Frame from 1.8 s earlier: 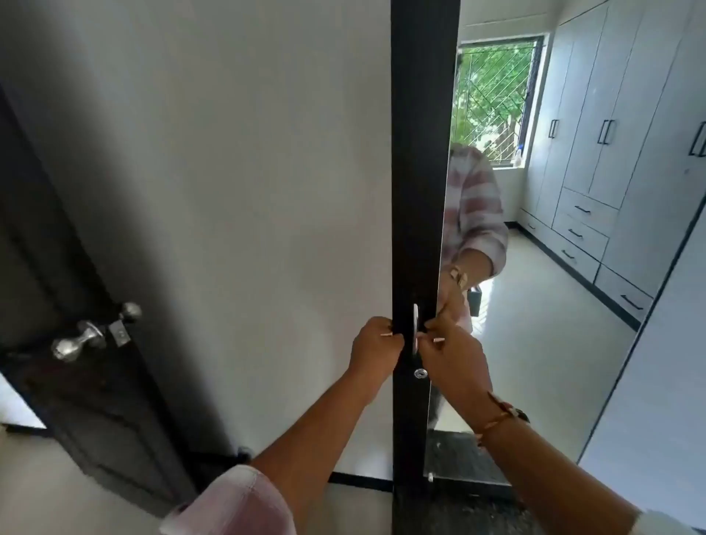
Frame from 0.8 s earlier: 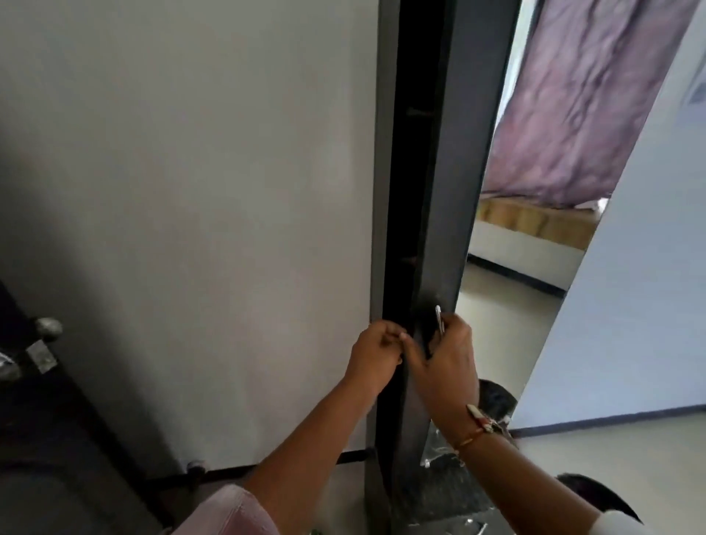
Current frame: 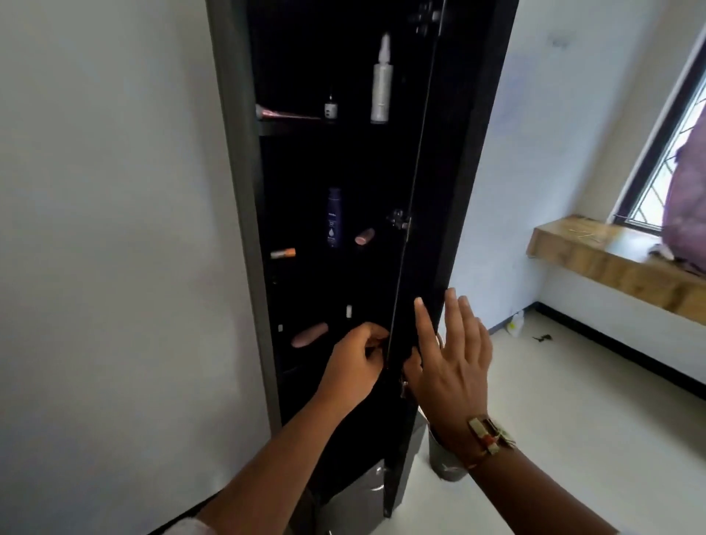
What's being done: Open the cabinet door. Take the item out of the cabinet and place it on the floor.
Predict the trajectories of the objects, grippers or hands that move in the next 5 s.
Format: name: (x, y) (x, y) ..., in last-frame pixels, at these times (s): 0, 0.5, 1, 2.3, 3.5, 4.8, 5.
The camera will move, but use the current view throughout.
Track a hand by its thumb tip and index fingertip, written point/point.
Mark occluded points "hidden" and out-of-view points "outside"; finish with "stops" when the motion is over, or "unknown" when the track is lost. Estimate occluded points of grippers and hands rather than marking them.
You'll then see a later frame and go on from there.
black mirrored cabinet door: (432, 226) (496, 224) (513, 219) (413, 334) stops
peach-pink lotion bottle: (310, 334) (310, 334) (310, 334) (310, 334) (318, 329) (331, 406) (321, 451)
small dark bottle with white cap: (349, 318) (349, 318) (349, 318) (349, 318) (349, 318) (349, 369) (350, 412)
left hand: (382, 349)/(392, 334) (455, 345)/(447, 284) (491, 333)/(492, 271) (413, 337)/(387, 297) (327, 336)/(310, 320) (339, 392)/(326, 409) (326, 434)/(318, 452)
right hand: (416, 349)/(428, 300) (511, 341)/(532, 295) (548, 331)/(575, 283) (438, 322)/(450, 289) (353, 325)/(361, 313) (344, 373)/(348, 369) (347, 419)/(345, 413)

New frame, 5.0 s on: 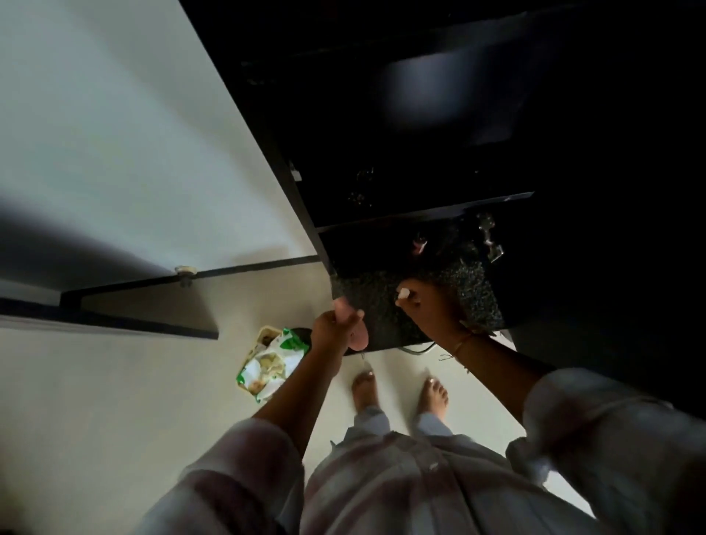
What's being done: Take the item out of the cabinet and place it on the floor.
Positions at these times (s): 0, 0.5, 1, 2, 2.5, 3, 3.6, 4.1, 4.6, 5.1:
peach-pink lotion bottle: (351, 324) (353, 305) (350, 295) stops
small dark bottle with white cap: (403, 297) (375, 296) (364, 289) stops
small dark bottle with red label: (419, 245) (419, 245) (419, 245) (414, 255) (378, 310) (370, 306) stops
left hand: (361, 311)/(349, 319) (362, 297)/(346, 300) (349, 290)/(341, 293) (349, 311)/(330, 306) (348, 322)/(343, 320) (351, 322)/(345, 319) (388, 299)/(359, 258) (441, 184)/(409, 117) outside outside
right hand: (396, 304)/(398, 292) (374, 295)/(370, 290) (363, 293)/(363, 292) (414, 259)/(411, 249) (375, 318)/(379, 308) (370, 319)/(370, 296) (391, 301)/(416, 256) (450, 184)/(509, 128) outside outside

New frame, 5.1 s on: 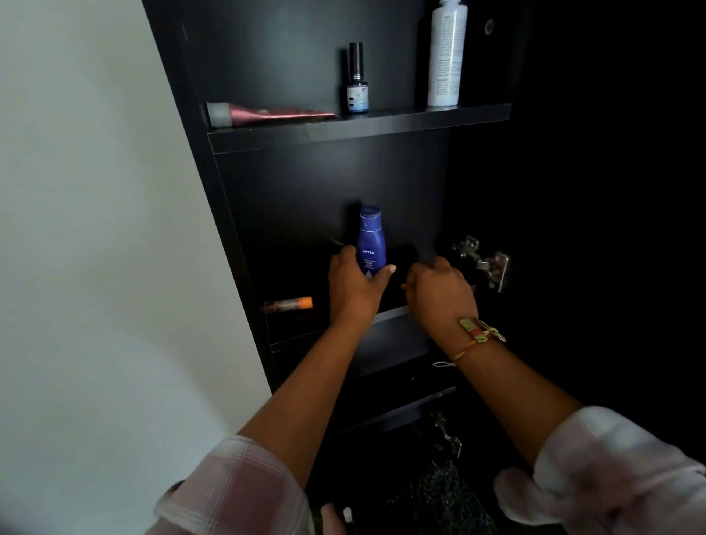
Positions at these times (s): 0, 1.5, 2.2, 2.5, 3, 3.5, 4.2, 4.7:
blue Nivea bottle: (371, 242) outside outside outside outside stops
left hand: (394, 266)/(361, 253) outside outside outside outside outside (359, 422)/(323, 379) (329, 297)/(307, 269)
right hand: (403, 286)/(414, 278) outside outside outside outside outside (368, 386)/(375, 365) (366, 288)/(375, 264)

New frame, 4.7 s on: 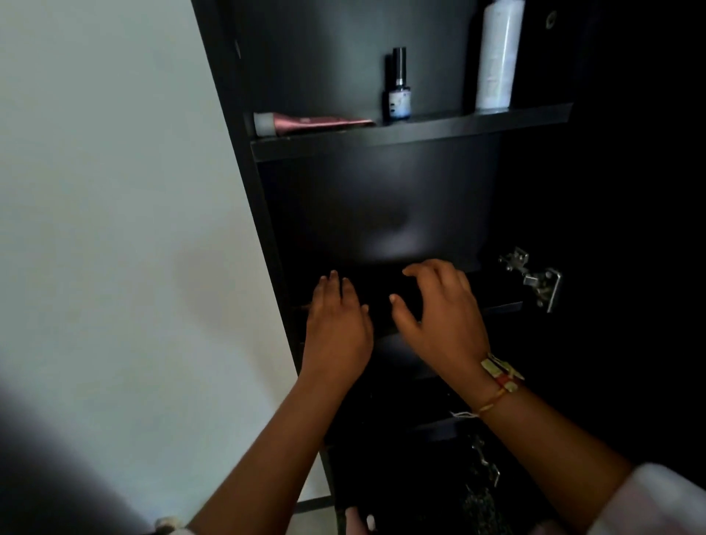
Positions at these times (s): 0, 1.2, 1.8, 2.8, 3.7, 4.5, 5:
small tube with orange cap: hidden (365, 208) (365, 234) outside outside outside outside
nail polish bottle with black cap: (399, 86) (397, 86) (428, 67) outside outside (390, 527) (390, 527)
left hand: (361, 303)/(342, 273) (363, 191)/(369, 185) (361, 220)/(372, 215) outside outside outside outside
right hand: (397, 297)/(409, 274) (382, 86)/(414, 77) (415, 77)/(439, 69) (428, 531)/outside outside/(400, 527) outside outside

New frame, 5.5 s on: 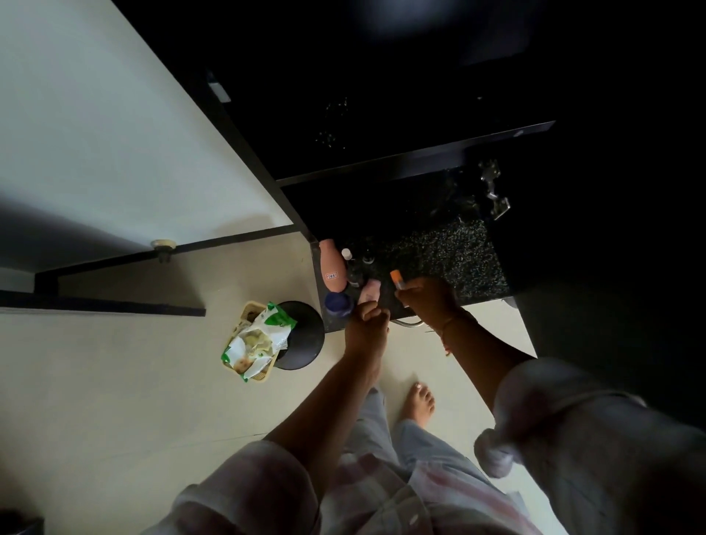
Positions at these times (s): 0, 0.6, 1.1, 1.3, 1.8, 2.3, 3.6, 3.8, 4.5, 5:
small tube with orange cap: (400, 285) (388, 276) stops
left hand: (387, 315)/(389, 309) (393, 321)/(383, 293) (402, 302)/(390, 286) (424, 286)/(391, 271) (460, 206)/(376, 116) unknown
right hand: (393, 294)/(398, 296) (384, 289)/(395, 284) (406, 284)/(424, 271) (417, 286)/(450, 247) (494, 213)/(619, 90) unknown

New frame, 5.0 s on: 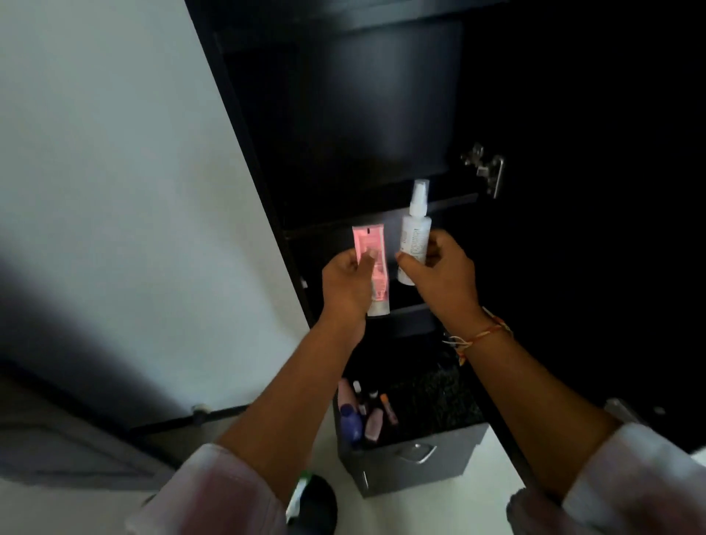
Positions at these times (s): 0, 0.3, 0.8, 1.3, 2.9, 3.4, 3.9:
pink squeeze tube: (373, 269) (388, 364) (399, 426) stops
white spray bottle: (415, 236) (422, 331) (431, 393) (415, 392) (393, 388) stops
left hand: (372, 259)/(377, 257) (381, 355)/(384, 354) (390, 424)/(384, 419) (395, 438)/(394, 430) (396, 447)/(396, 442) unknown
right hand: (397, 258)/(415, 243) (405, 343)/(419, 330) (421, 406)/(429, 393) (406, 403)/(415, 393) (398, 400)/(400, 384) (411, 428)/(416, 428) (410, 433)/(414, 432)

